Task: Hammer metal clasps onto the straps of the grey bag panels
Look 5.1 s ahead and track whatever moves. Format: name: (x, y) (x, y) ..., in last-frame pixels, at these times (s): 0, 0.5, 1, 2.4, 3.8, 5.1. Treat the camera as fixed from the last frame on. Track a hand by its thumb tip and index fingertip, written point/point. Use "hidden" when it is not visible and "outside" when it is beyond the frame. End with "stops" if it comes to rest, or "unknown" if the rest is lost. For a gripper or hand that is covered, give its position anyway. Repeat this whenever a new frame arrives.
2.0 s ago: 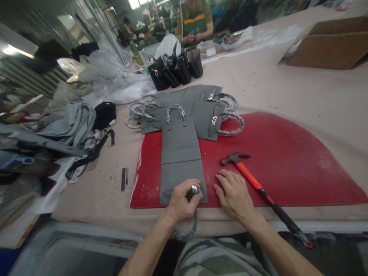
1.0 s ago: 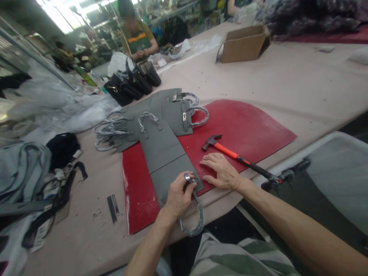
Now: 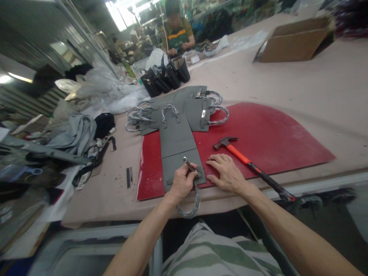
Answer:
two-pronged metal punch: (189, 165) (166, 162) (105, 181) (111, 180) stops
left hand: (195, 173)/(197, 169) (177, 166)/(177, 164) (119, 181)/(118, 187) (180, 185)/(178, 181) (169, 191)/(177, 191) (121, 178)/(123, 178)
right hand: (208, 176)/(207, 164) (206, 176)/(203, 163) (197, 175)/(196, 165) (200, 177)/(200, 170) (204, 179)/(201, 185) unknown

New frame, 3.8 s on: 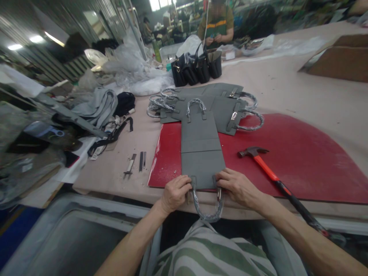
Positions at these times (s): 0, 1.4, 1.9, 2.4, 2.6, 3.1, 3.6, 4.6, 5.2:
thick dark metal punch: (141, 162) (141, 162) (141, 158) (142, 157) (143, 157) (188, 169) (189, 174) (193, 175) (195, 175)
left hand: (185, 187)/(192, 189) (135, 161)/(136, 161) (142, 164)/(141, 163) unknown

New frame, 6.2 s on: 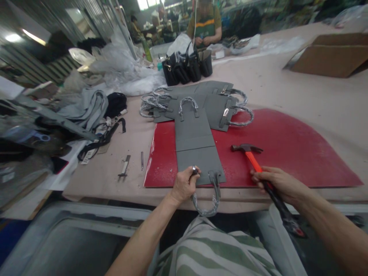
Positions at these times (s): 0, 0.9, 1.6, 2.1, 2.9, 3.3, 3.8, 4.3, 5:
claw hammer with orange and black handle: (263, 177) (272, 162) (254, 172) (252, 172) (252, 172) (252, 172) (252, 172) (252, 172) (250, 174)
thick dark metal punch: (195, 170) (196, 170) (197, 172) (196, 177) (190, 178) (192, 177) (193, 174) (196, 173) (200, 172)
right hand: (251, 175)/(254, 174) (250, 171)/(253, 179) (245, 170)/(253, 179) (208, 180)/(208, 171) (208, 183)/(206, 182) (208, 182)/(206, 181) (208, 182)/(207, 181) (222, 179)/(220, 175) (242, 164)/(247, 172)

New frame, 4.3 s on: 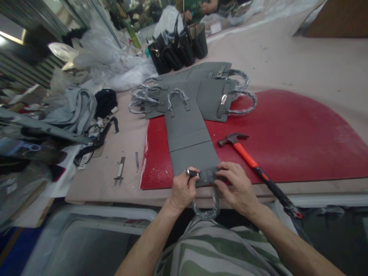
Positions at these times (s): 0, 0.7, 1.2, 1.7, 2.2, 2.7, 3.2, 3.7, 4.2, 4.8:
claw hammer with orange and black handle: (256, 167) (252, 174) (323, 172) (257, 194) (257, 167) stops
thick dark metal punch: (191, 173) (197, 172) (197, 170) (198, 171) (199, 170) (170, 160) (123, 156) hidden hidden (133, 163)
thin metal punch: (137, 161) (137, 161) (137, 161) (137, 161) (137, 161) (137, 161) (137, 161) (134, 155) (150, 159) (176, 166)
left hand: (195, 175)/(198, 173) (198, 175)/(200, 173) (198, 175)/(201, 173) (199, 175)/(201, 172) (200, 176)/(201, 171) (178, 162)/(177, 160) (127, 161)/(129, 160) (137, 156)/(137, 159) unknown
right hand: (220, 178)/(218, 175) (242, 162)/(249, 170) (271, 184)/(279, 190) (252, 188)/(263, 199) (249, 161)/(250, 163) (207, 183)/(206, 165) (206, 179)/(205, 163) (205, 179)/(204, 163) (206, 182)/(205, 164) (206, 182)/(205, 164)

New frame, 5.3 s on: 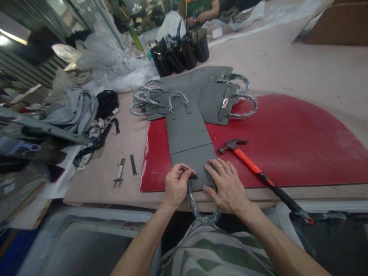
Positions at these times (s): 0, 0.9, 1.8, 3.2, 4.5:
claw hammer with orange and black handle: (259, 172) (259, 172) (259, 175) (280, 197) (262, 170)
thin metal punch: (187, 172) (190, 175) (191, 173) (197, 175) hidden
left hand: (190, 170)/(189, 170) (190, 172)/(190, 172) (194, 175)/(199, 177) (198, 178)/(201, 179) unknown
right hand: (206, 186)/(206, 167) (206, 186)/(206, 167) (256, 174)/(259, 175) (257, 196)/(262, 205) (218, 190)/(206, 169)

